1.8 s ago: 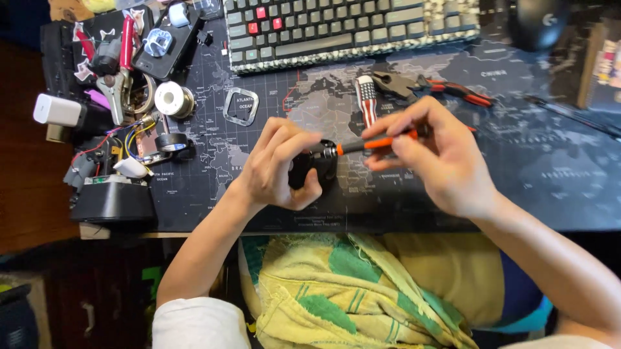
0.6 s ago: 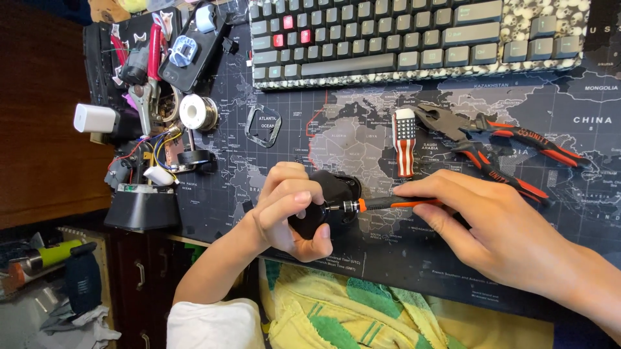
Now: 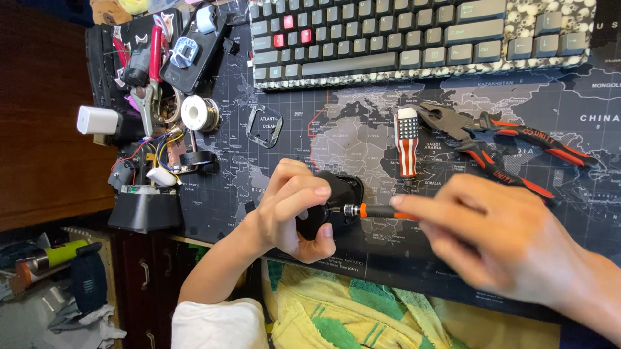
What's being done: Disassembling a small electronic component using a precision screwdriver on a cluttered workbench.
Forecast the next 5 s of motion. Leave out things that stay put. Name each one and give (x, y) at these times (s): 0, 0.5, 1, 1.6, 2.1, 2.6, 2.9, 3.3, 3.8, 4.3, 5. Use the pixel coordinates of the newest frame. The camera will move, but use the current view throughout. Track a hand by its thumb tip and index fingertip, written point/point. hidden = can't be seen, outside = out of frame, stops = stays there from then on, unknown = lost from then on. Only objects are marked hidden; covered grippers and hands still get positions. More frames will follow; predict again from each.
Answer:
orange and black precision screwdriver: (400, 212) (398, 229) (392, 202) (418, 209) (422, 218) (396, 184) (359, 160) (330, 157) hidden hidden (352, 184)
small black speaker housing: (328, 204) (328, 206) (327, 208) (332, 206) (334, 196) (333, 202) (343, 220) (327, 233) (327, 221) (320, 223) (313, 219)
left hand: (327, 223)/(323, 195) (327, 220)/(334, 195) (327, 221)/(336, 197) (326, 226)/(338, 202) (315, 223)/(309, 201) (316, 220)/(324, 213) (318, 209)/(345, 198) (307, 249)/(350, 242) (329, 238)/(358, 231) (337, 234)/(345, 221) (333, 218)/(311, 201)
right hand: (435, 228)/(398, 203) (419, 249)/(387, 217) (404, 212)/(372, 195) (432, 221)/(403, 197) (421, 233)/(400, 202) (428, 212)/(376, 191) (331, 241)/(348, 167) (315, 214)/(334, 191) (329, 214)/(342, 196) (333, 220)/(338, 217) (344, 232)/(338, 192)

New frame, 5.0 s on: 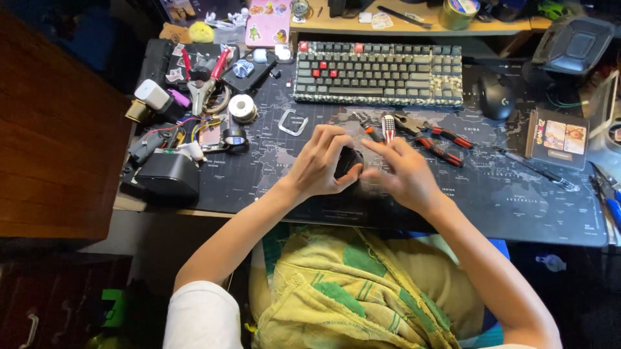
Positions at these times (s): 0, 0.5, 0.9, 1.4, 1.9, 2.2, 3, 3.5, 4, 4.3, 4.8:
orange and black precision screwdriver: (376, 137) (399, 170) (395, 168) (385, 172) (388, 174) (390, 172) (392, 164) (388, 161) (388, 164) (390, 164) (385, 166)
left hand: (358, 164)/(351, 146) (360, 167)/(348, 147) (358, 168)/(348, 149) (356, 167)/(350, 152) (360, 167)/(351, 151) (358, 168)/(349, 151) (356, 170)/(352, 151) (354, 170)/(351, 155) (354, 173)/(351, 158) (356, 173)/(357, 157) (357, 171)/(357, 159)
right hand: (364, 175)/(366, 143) (406, 174)/(396, 165) (399, 169)/(389, 163) (393, 176)/(394, 179) (392, 175)/(385, 174) (397, 170)/(386, 171) (397, 163)/(387, 163) (395, 155)/(387, 161) (395, 160)/(384, 161) (400, 162)/(388, 161) (390, 162)/(379, 162)

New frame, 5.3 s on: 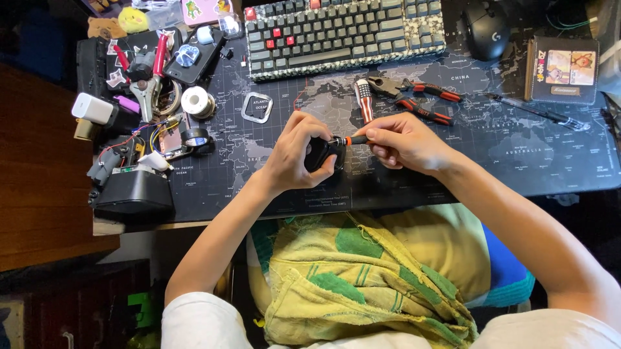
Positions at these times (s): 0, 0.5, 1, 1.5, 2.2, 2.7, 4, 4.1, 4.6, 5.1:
American flag lighter: (364, 101) (364, 101) (364, 101) (364, 101) (364, 101) (342, 106) (331, 108) stops
left hand: (332, 152)/(328, 141) (331, 152)/(329, 140) (333, 154)/(331, 140) (334, 152)/(330, 139) (335, 152)/(332, 140) (335, 152)/(331, 141) (341, 154)/(333, 139) (341, 153)/(331, 139) (349, 153)/(332, 141) (334, 142)/(325, 128)
right hand: (369, 135)/(358, 137) (375, 134)/(364, 137) (376, 137)/(366, 135) (375, 135)/(367, 144) (361, 131)/(351, 129) (359, 138)/(345, 134) (341, 143)/(341, 141) (338, 142)/(341, 143) (339, 142)/(338, 141) (341, 145)/(352, 138)

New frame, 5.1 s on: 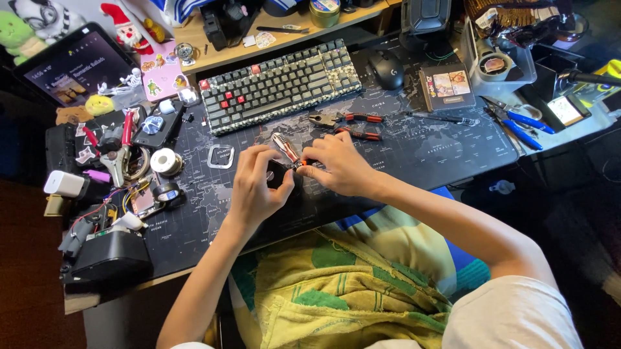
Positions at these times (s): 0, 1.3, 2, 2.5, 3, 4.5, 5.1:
orange and black precision screwdriver: (310, 163) (318, 169) (313, 161) (310, 151) (321, 156) (313, 177) (313, 177)
left hand: (290, 170)/(279, 159) (282, 172)/(263, 151) (280, 172)/(265, 151) (278, 177)/(273, 150) (278, 175)/(271, 148) (273, 178)/(270, 146) (277, 180)/(276, 147)
right hand: (296, 172)/(305, 166) (312, 174)/(295, 164) (311, 163)/(292, 154) (312, 155)/(303, 153) (316, 159)/(309, 161) (314, 179)/(304, 176) (311, 180)/(301, 174)

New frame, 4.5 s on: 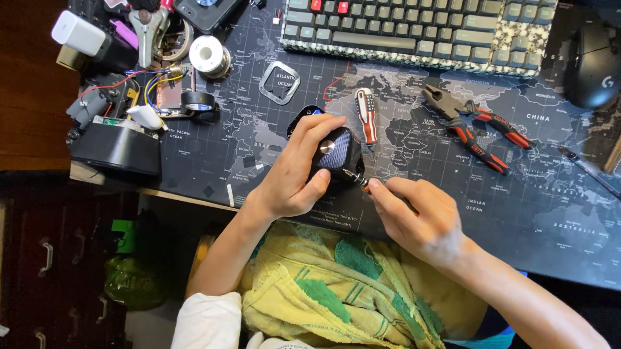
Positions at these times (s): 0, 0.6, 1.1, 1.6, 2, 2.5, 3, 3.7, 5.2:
orange and black precision screwdriver: (378, 191) (378, 191) (381, 189) (381, 187) (381, 186) (384, 185) (386, 186) (405, 201) (385, 158)
small black speaker housing: (332, 152) (334, 154) (332, 150) (333, 151) (327, 147) (329, 148) (329, 150) (329, 156) (324, 132)
left hand: (326, 169)/(344, 120) (329, 172)/(351, 126) (333, 173)/(352, 126) (334, 169)/(357, 126) (342, 180)/(335, 120) (344, 178)/(335, 121) (339, 179)/(335, 122) (344, 182)/(347, 122) (339, 144)/(341, 102)
right hand: (378, 192)/(366, 185) (372, 190)/(365, 180) (368, 185)/(366, 173) (366, 180)/(362, 171) (369, 179)/(363, 166) (373, 178)/(363, 164) (371, 179)/(363, 164) (395, 193)/(380, 178) (393, 166)/(374, 158)

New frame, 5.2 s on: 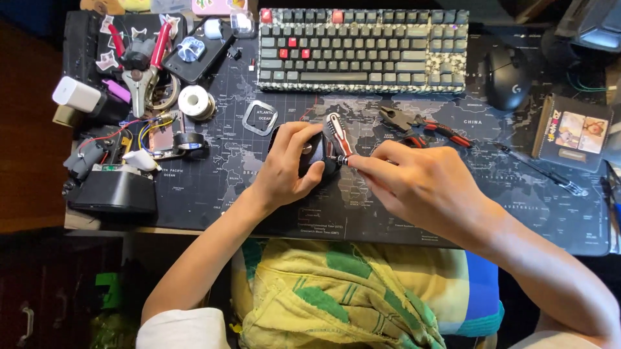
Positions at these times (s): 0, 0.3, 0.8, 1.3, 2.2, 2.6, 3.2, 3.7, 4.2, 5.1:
orange and black precision screwdriver: (363, 165) (355, 165) (353, 153) hidden hidden hidden (357, 150) (378, 152) hidden hidden
right hand: (370, 171)/(354, 166) (369, 164)/(360, 170) (367, 160)/(372, 162) (368, 155)/(360, 160) (339, 164)/(353, 173) (352, 153)/(357, 163) (360, 153)/(357, 151) (364, 163)/(357, 153) (358, 165)/(365, 172) (347, 151)/(346, 165)

